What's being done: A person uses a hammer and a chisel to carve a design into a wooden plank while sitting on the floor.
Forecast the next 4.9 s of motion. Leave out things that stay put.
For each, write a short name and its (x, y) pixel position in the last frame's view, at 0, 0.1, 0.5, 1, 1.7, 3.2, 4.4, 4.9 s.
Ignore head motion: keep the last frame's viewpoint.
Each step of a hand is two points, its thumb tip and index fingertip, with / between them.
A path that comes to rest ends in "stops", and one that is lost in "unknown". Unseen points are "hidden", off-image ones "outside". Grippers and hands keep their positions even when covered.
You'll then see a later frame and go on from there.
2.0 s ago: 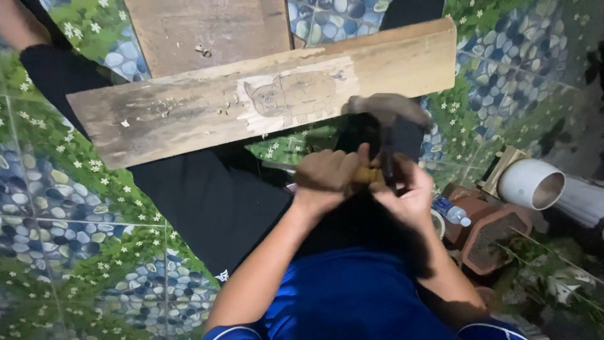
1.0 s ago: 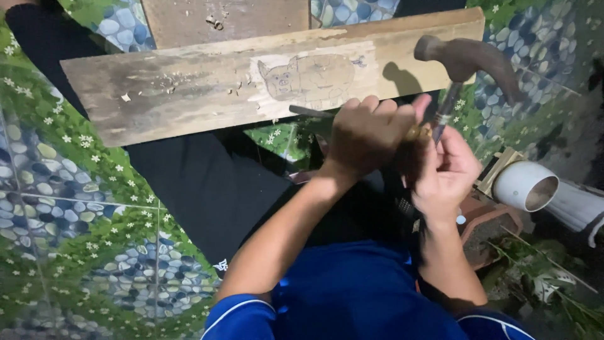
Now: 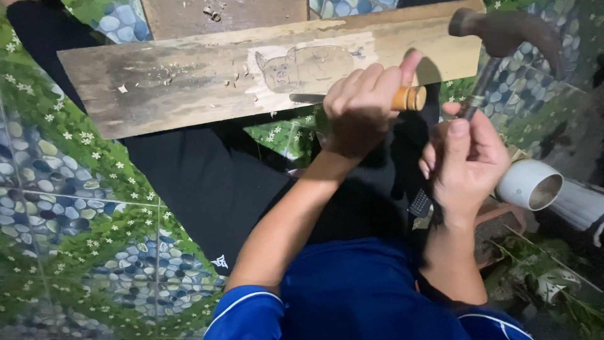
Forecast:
claw hammer: (474, 100) (479, 100) (484, 106) (477, 151) (471, 148) (493, 162) (452, 158) (444, 155)
left hand: (422, 65)/(392, 93) (428, 66)/(395, 100) (431, 67)/(393, 106) (426, 58)/(393, 95) (425, 60)/(390, 95) (420, 60)/(386, 94) (412, 62)/(380, 96) (409, 62)/(382, 89)
right hand: (458, 122)/(443, 111) (467, 121)/(451, 111) (471, 126)/(453, 118) (471, 174)/(446, 166) (467, 169)/(442, 165) (478, 183)/(462, 177) (444, 172)/(426, 176) (435, 170)/(419, 178)

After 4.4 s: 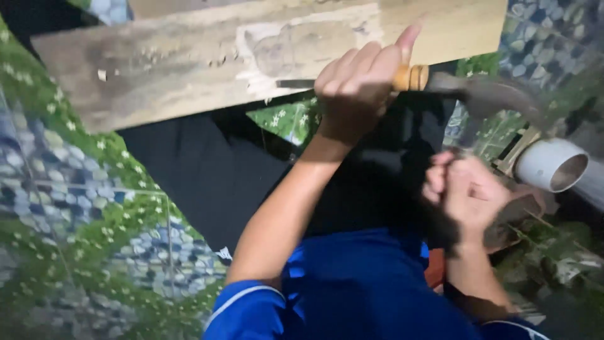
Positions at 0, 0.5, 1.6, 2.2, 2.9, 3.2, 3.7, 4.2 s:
claw hammer: (466, 144) (457, 142) (451, 139) (465, 139) (478, 135) (478, 139) (512, 143) (476, 150)
chisel with wooden handle: (355, 81) (352, 80) (345, 83) (347, 83) (336, 77) (355, 86) (369, 90) (370, 83)
left hand: (422, 35)/(384, 77) (418, 35)/(386, 69) (410, 37)/(376, 79) (410, 38)/(374, 78) (383, 41)/(388, 34) (421, 51)/(386, 89) (438, 56)/(404, 89) (435, 50)/(404, 79)
right hand: (456, 160)/(437, 163) (447, 158)/(429, 166) (442, 153)/(425, 160) (453, 155)/(437, 161) (462, 154)/(444, 155) (467, 157)/(447, 161) (504, 161)/(478, 160) (466, 168)/(443, 172)

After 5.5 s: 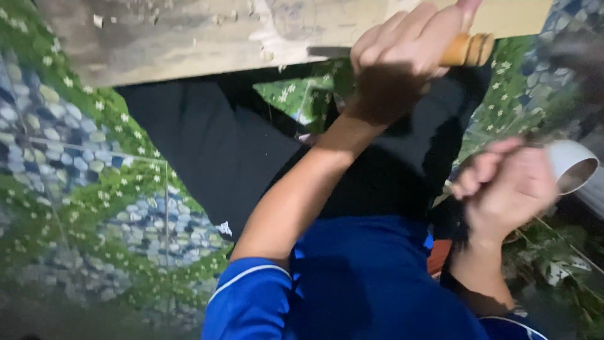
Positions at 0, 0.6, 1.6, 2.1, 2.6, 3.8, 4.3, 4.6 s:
claw hammer: (543, 134) (503, 127) (546, 138) (516, 134) (493, 133) (533, 143) (513, 133) (534, 136)
chisel with wooden handle: (401, 51) (392, 51) (384, 49) (380, 53) (374, 55) (375, 55) (372, 60) (369, 61)
left hand: (477, 9)/(456, 23) (474, 2)/(437, 33) (426, 32)/(421, 41) (445, 12)/(433, 27) (436, 12)/(410, 44) (442, 19)/(432, 24) (447, 27)/(410, 58) (437, 19)/(410, 51)
right hand: (518, 148)/(496, 148) (492, 144)/(463, 148) (526, 155)/(498, 153) (501, 149)/(480, 151) (480, 145)/(458, 150) (524, 162)/(498, 156) (497, 151)/(472, 152) (522, 156)/(497, 155)

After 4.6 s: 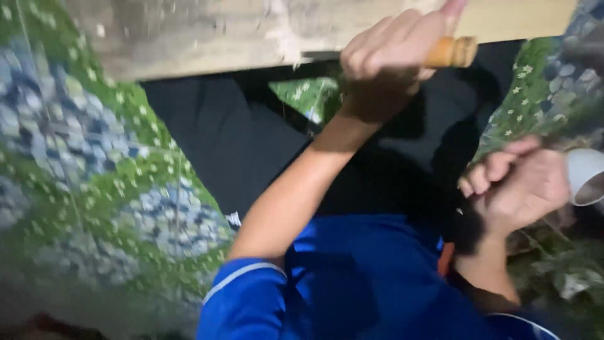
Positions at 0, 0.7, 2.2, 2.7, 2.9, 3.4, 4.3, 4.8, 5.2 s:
claw hammer: (557, 135) (490, 125) (555, 146) (497, 119) (479, 117) (461, 114) (456, 115) (468, 126) (511, 173)
chisel with wooden handle: (391, 53) (387, 51) (379, 56) (377, 55) (374, 51) (370, 53) (365, 56) (364, 72) (339, 160)
left hand: (464, 10)/(433, 43) (458, 16)/(424, 41) (441, 17)/(424, 39) (439, 27)/(432, 26) (418, 25)/(411, 38) (430, 61)/(418, 22) (425, 12)/(394, 53) (433, 34)/(435, 31) (389, 160)/(364, 175)
right hand: (543, 156)/(516, 154) (480, 137)/(452, 149) (544, 173)/(518, 155) (488, 140)/(470, 150) (466, 132)/(443, 143) (437, 153)/(425, 147) (450, 129)/(428, 141) (449, 141)/(433, 147) (507, 179)/(474, 191)

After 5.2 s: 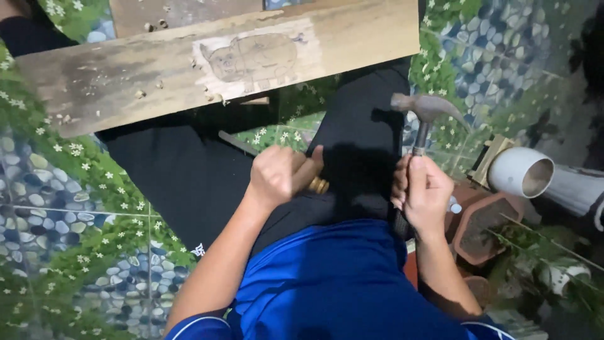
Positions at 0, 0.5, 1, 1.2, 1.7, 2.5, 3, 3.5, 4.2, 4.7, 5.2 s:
claw hammer: (419, 151) (394, 191) (369, 216) (345, 241) (278, 249) (270, 245) (272, 249) (278, 235) (444, 157) (422, 160) (417, 161)
chisel with wooden handle: (276, 163) (232, 245) (230, 278) (251, 257) (225, 267) (222, 261) (222, 267) (228, 246) (300, 114) (276, 111) (288, 111)
left hand: (315, 155)/(301, 174) (260, 216)/(250, 246) (248, 252)/(245, 267) (281, 238)/(269, 216) (235, 247)/(236, 263) (231, 241)/(231, 258) (231, 244)/(231, 266) (239, 221)/(231, 234) (346, 107)/(331, 119) (314, 78)/(306, 101) (340, 85)/(322, 106)
right hand: (418, 157)/(399, 174) (392, 206)/(387, 202) (386, 241)/(383, 219) (367, 263)/(366, 240) (266, 160)/(272, 148) (212, 105)/(219, 101) (208, 106)/(218, 105) (267, 237)/(267, 229) (438, 163)/(430, 167) (418, 169)/(409, 173) (414, 171)/(404, 172)

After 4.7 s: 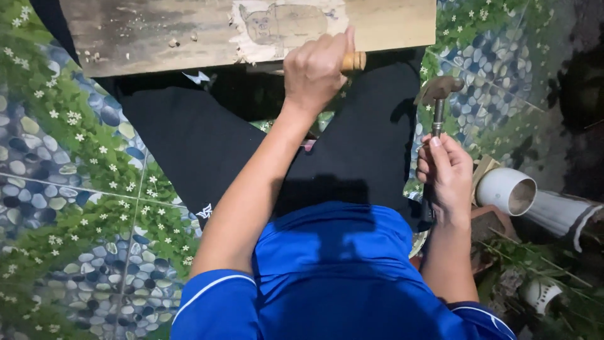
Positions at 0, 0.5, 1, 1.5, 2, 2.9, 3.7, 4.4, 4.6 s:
claw hammer: (437, 130) (432, 132) (439, 130) (468, 110) (382, 97) (401, 97) (423, 101) (439, 100) (439, 99)
chisel with wooden handle: (308, 64) (318, 67) (312, 62) (312, 57) (312, 54) (304, 55) (338, 56) (342, 52) (341, 51)
left hand: (351, 32)/(336, 59) (372, 44)/(351, 66) (362, 33)/(341, 58) (359, 25)/(337, 56) (359, 22)/(336, 52) (354, 24)/(332, 51) (389, 27)/(365, 54) (366, 28)/(373, 37) (355, 43)/(370, 42)
right hand: (432, 139)/(423, 144) (428, 141)/(418, 145) (436, 140)/(424, 143) (459, 117)/(447, 133) (385, 101)/(370, 123) (406, 99)/(387, 127) (428, 104)/(410, 127) (443, 105)/(421, 130) (443, 104)/(421, 129)

